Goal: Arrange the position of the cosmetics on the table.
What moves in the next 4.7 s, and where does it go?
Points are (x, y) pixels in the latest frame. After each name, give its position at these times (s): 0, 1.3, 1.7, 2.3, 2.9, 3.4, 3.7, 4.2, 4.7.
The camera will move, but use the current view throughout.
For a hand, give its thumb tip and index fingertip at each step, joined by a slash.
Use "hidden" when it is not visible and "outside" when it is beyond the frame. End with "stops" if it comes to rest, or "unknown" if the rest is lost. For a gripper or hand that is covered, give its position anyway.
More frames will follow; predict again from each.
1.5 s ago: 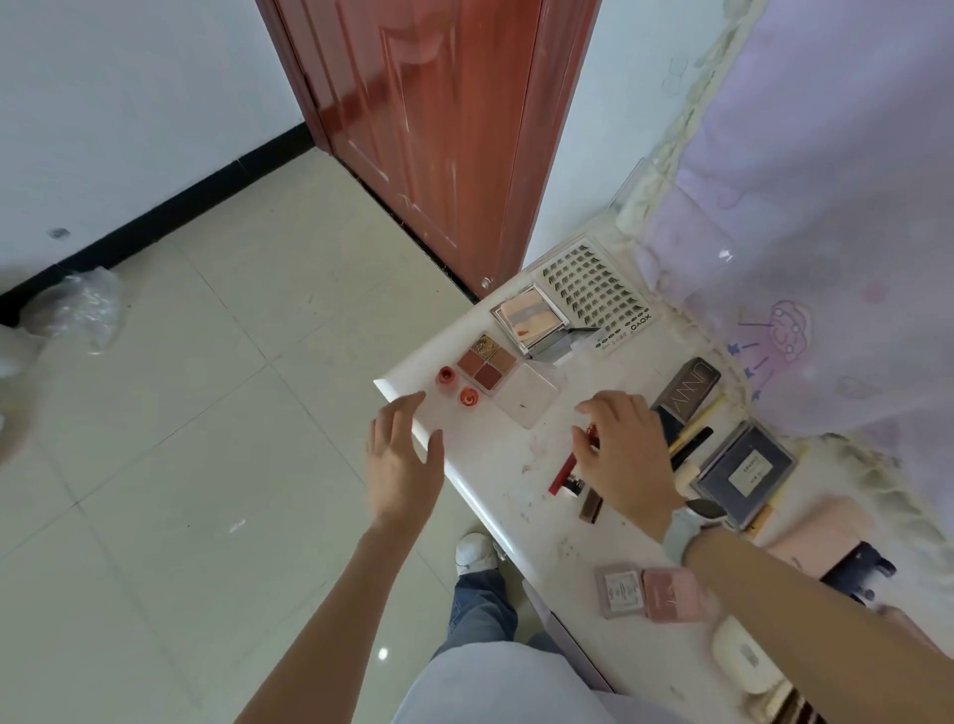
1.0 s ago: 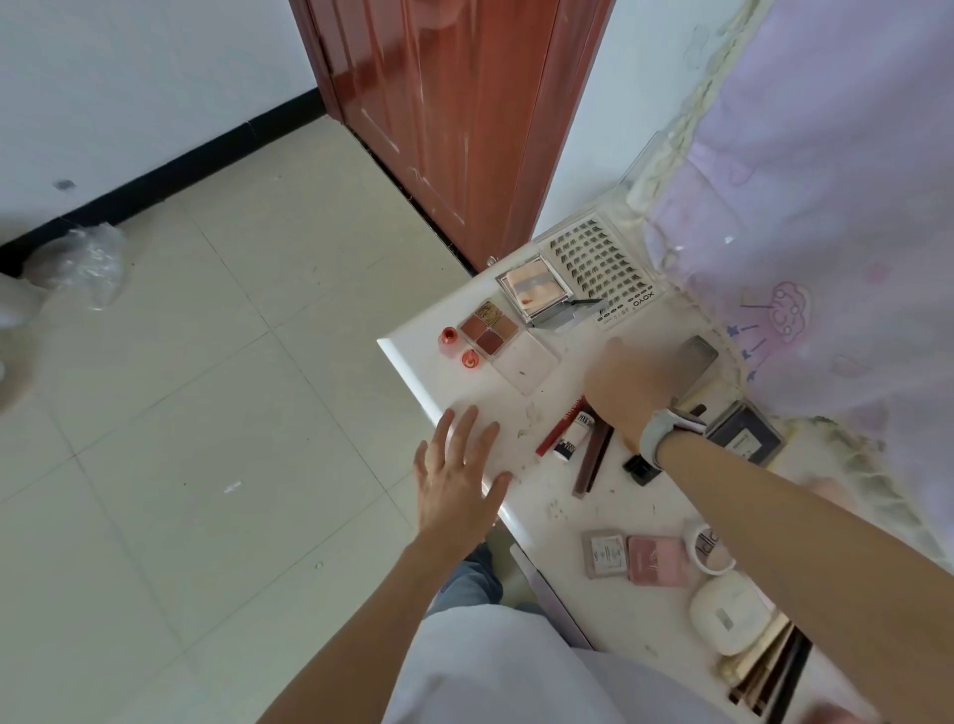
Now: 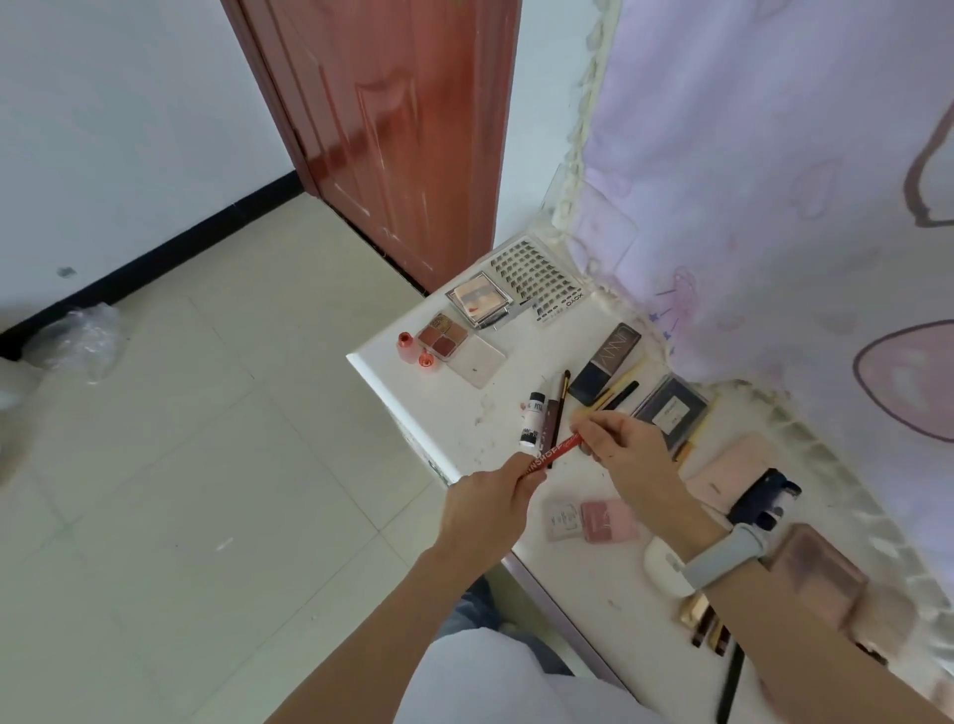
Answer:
red eyeliner pen: (552, 454) (492, 389) (481, 393) stops
red eyeliner cap: hidden (377, 445) (445, 423) (486, 404) stops
white lip tint bottle: (532, 421) (532, 421) (532, 421) (533, 414) (505, 458) (484, 465) (447, 473) (372, 422) (364, 389)
black and white applicator cap: hidden hidden hidden hidden hidden hidden (513, 445) (480, 405) (441, 391)
left hand: (541, 462)/(533, 459) (390, 452)/(390, 447) (448, 423)/(445, 412) (492, 406)/(474, 394) (492, 452)/(492, 461) (464, 460)/(473, 463) (429, 469)/(445, 489) (374, 422)/(394, 424) (373, 396)/(372, 384)
right hand: (575, 422)/(564, 427) (476, 419)/(463, 425) (508, 407)/(501, 411) (528, 393)/(535, 384) (518, 444)/(517, 436) (503, 455)/(485, 430) (514, 445)/(503, 426) (474, 412)/(473, 402) (435, 400)/(438, 386)

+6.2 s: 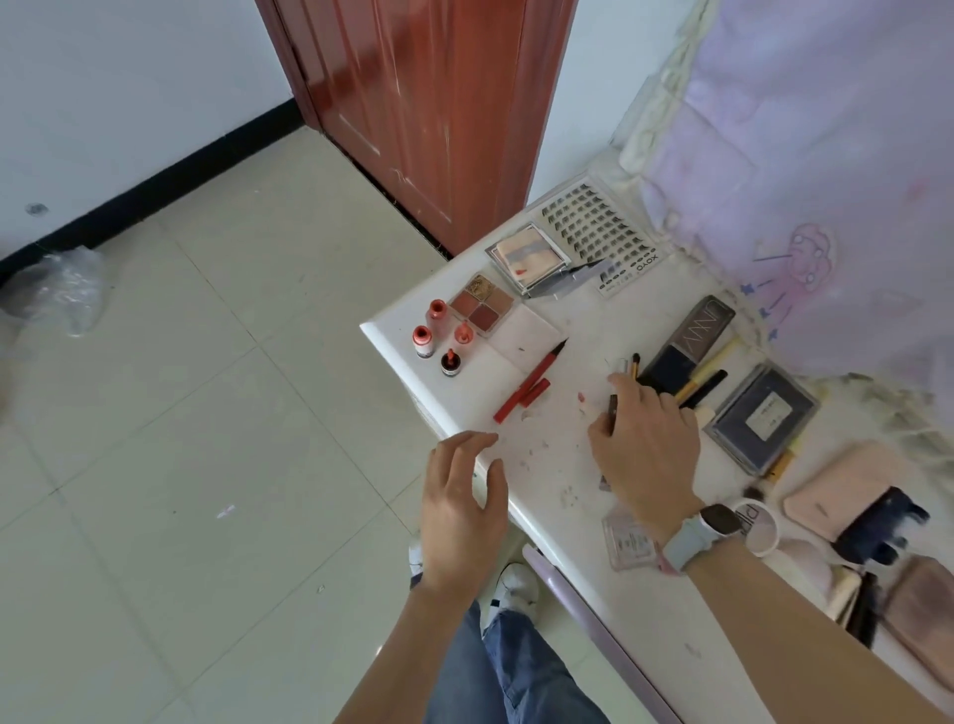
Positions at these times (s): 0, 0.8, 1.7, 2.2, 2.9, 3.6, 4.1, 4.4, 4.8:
brown lip gloss tube: (611, 418) (674, 507) (651, 494) (628, 509) (595, 498) (558, 439) (555, 417) (554, 417) (541, 408)
lip gloss wand with silver handle: hidden hidden hidden hidden (665, 473) (633, 451) (595, 441) (571, 436) (564, 435)
left hand: (495, 459)/(496, 431) (584, 486)/(581, 471) (559, 479)/(562, 478) (524, 457)/(536, 501) (516, 470)/(535, 482) (523, 454)/(529, 433) (535, 435)/(524, 414) (516, 449)/(517, 429) (512, 441)/(506, 428)
right hand: (608, 411)/(616, 381) (683, 419)/(663, 440) (672, 439)/(659, 438) (650, 451)/(626, 469) (681, 448)/(655, 454) (616, 477)/(610, 472) (582, 460)/(583, 460) (569, 452)/(569, 452) (548, 444)/(547, 477)

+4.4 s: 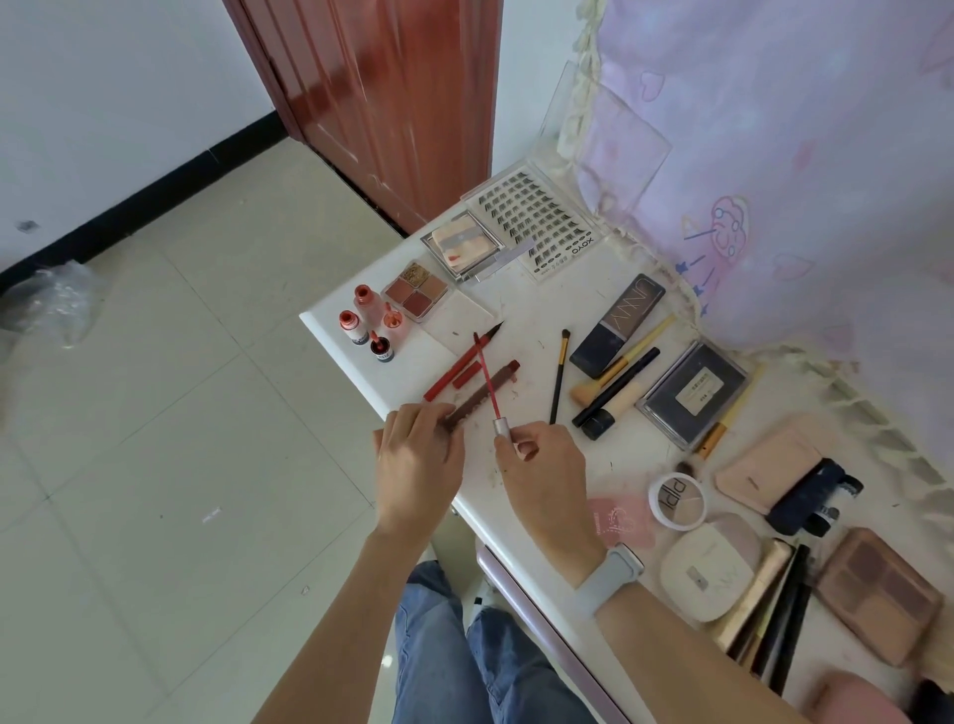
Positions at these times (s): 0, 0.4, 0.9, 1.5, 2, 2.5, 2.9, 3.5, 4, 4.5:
lip gloss wand with silver handle: (498, 415) (492, 414) (480, 404) (477, 396) stops
thin black and gold brush: (558, 385) (558, 385) (558, 385) (555, 389) (521, 425) (517, 426) (507, 434) (519, 436) stops
foundation bottle: (619, 324) (619, 324) (619, 324) (619, 324) (619, 324) (619, 324) (621, 315) (623, 422) (601, 450) (549, 417)
left hand: (452, 432)/(451, 411) (448, 424)/(442, 412) (457, 432)/(446, 418) (458, 428)/(447, 421) (448, 462)/(441, 442) (496, 456)/(499, 450) (483, 461)/(486, 448) (642, 436)/(604, 357) (627, 451)/(601, 428) (595, 426)/(563, 377)
right hand: (498, 431)/(500, 432) (478, 424)/(480, 458) (474, 408)/(488, 448) (539, 411)/(553, 440) (499, 445)/(515, 464) (593, 338)/(626, 309) (570, 337)/(606, 301) (676, 391)/(652, 386) (613, 399)/(617, 401) (729, 311)/(718, 299)

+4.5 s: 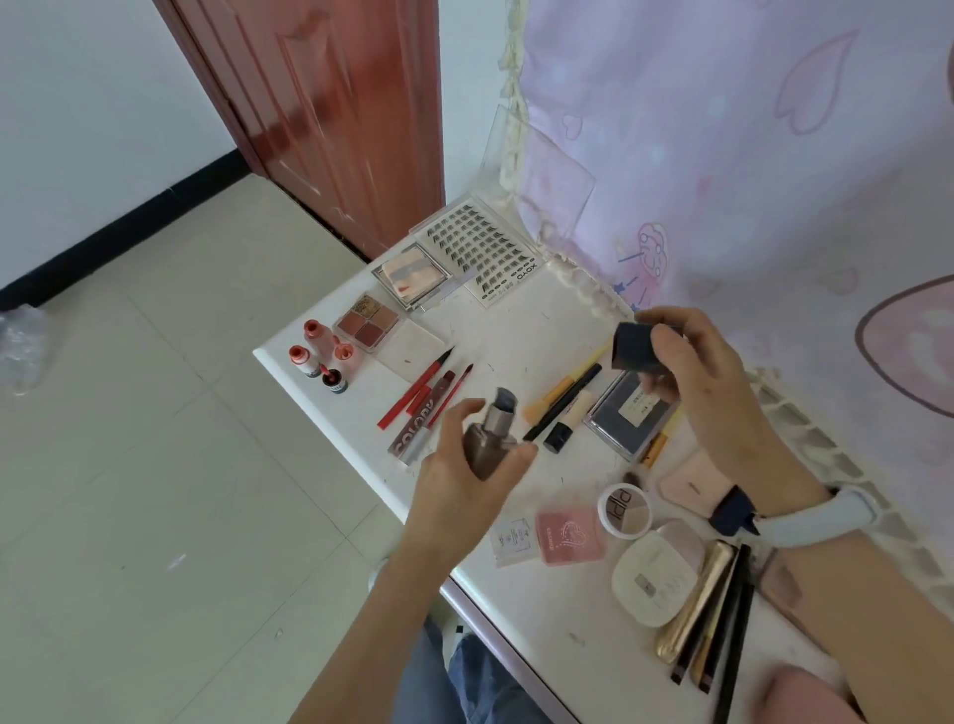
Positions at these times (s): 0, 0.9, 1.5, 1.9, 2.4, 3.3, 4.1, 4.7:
foundation bottle: (490, 439) (560, 273) stops
black square foundation cap: (637, 346) (586, 314) (584, 306) stops
yellow fluffy makeup brush: (563, 384) (563, 384) (563, 384) (532, 389) (493, 449) (481, 445) stops
black eyebrow pencil: (563, 402) (563, 402) (563, 402) (563, 402) (563, 402) (562, 391) (515, 433) (519, 458)
left hand: (535, 444)/(504, 399) (574, 287)/(565, 254) (529, 382)/(524, 357) (451, 453)/(447, 422) (369, 464)/(334, 422) (379, 461)/(335, 423) (521, 446)/(521, 425) (521, 462)/(526, 461)
right hand: (645, 331)/(633, 320) (580, 330)/(598, 305) (562, 373)/(552, 360) (542, 390)/(535, 387) (527, 397)/(534, 386) (567, 451)/(537, 424) (551, 403)/(546, 390) (550, 430)/(541, 425)

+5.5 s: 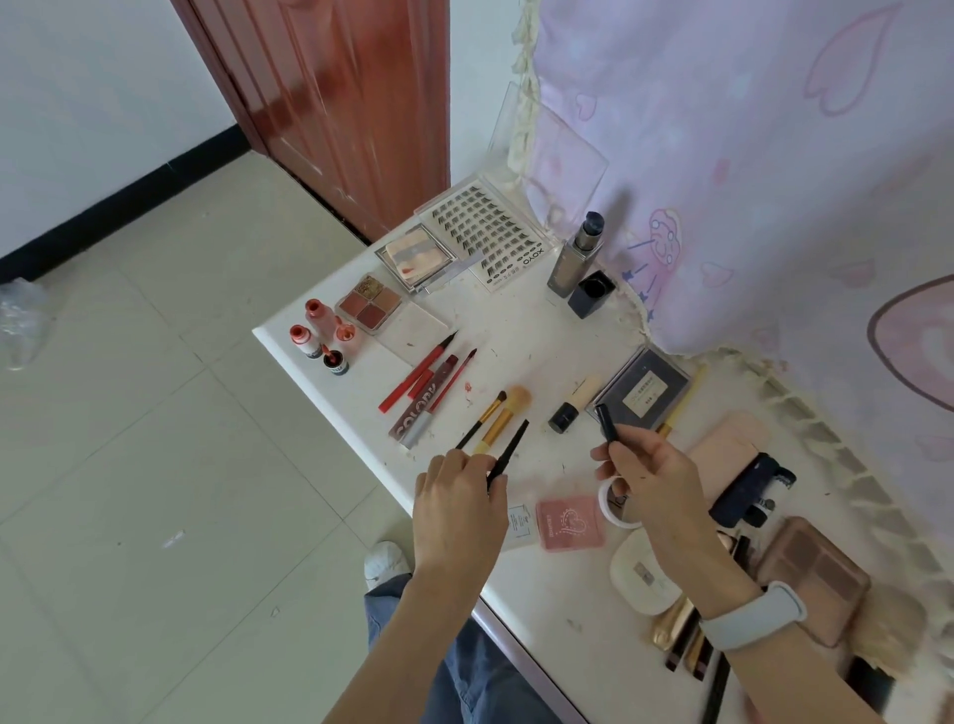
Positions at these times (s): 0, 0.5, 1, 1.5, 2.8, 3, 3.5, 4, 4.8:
black eyebrow pencil: (502, 460) (489, 447) (499, 457) (501, 461) (482, 485) stops
black pencil cap: (607, 422) (539, 448) (524, 452) (513, 480) stops
beige lip gloss tube: (581, 396) (581, 396) (581, 396) hidden (460, 463) (438, 459) (370, 482) (329, 402) (347, 376)
black lip gloss applicator cap: hidden hidden hidden hidden hidden hidden (462, 418) (401, 364) (371, 356)
left hand: (498, 474)/(494, 465) (481, 479)/(470, 471) (478, 479)/(476, 474) (483, 491)/(484, 472) (467, 463)/(464, 461) (447, 462)/(441, 468) (380, 449)/(391, 507) (348, 404)/(345, 397) (362, 385)/(336, 373)
right hand: (611, 446)/(600, 427) (536, 453)/(544, 435) (514, 452)/(525, 435) (579, 441)/(550, 408) (482, 419)/(472, 426) (474, 443)/(440, 406) (474, 427)/(455, 404) (400, 379)/(404, 356) (390, 374)/(395, 348)

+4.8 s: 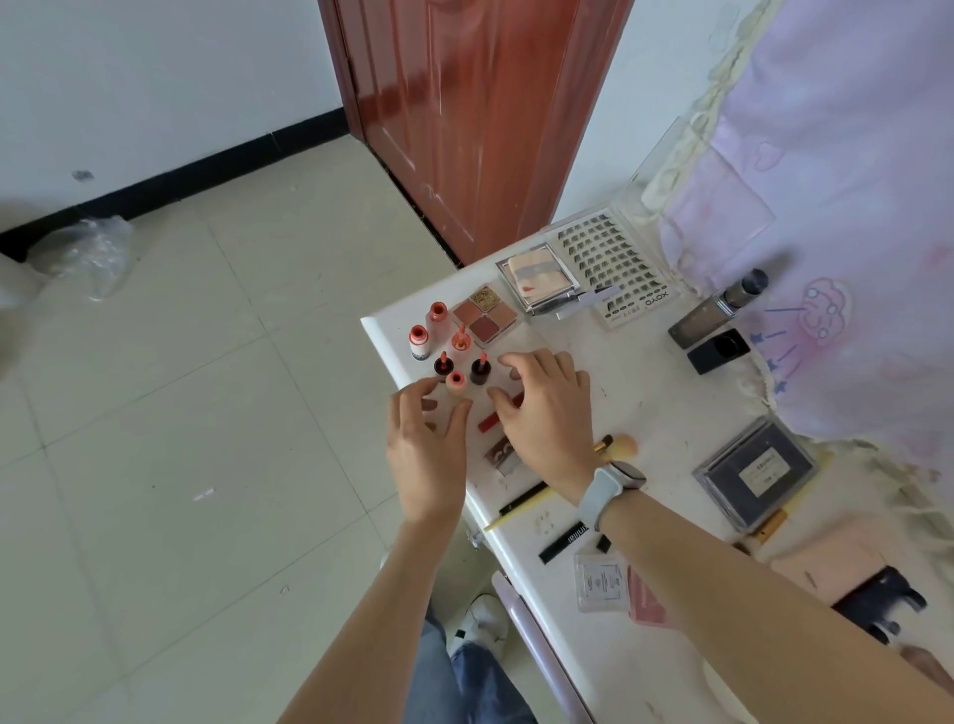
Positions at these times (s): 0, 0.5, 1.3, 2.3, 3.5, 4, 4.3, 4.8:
dark rectangular powder compact: (757, 473) (757, 473) (751, 482) (730, 451) (700, 404) (665, 380) (656, 371) (653, 371)
left hand: (467, 398)/(442, 380) (633, 507)/(635, 488) (677, 552)/(657, 502) (741, 436)/(724, 450) (637, 381)/(629, 370) (625, 392)/(602, 349) (631, 401)/(610, 363) (603, 496)/(614, 463)
right hand: (492, 392)/(504, 367) (720, 457)/(739, 422) (722, 477)/(758, 406) (790, 467)/(763, 440) (736, 431)/(757, 453) (691, 402)/(686, 422) (678, 403)/(676, 409) (812, 469)/(801, 465)

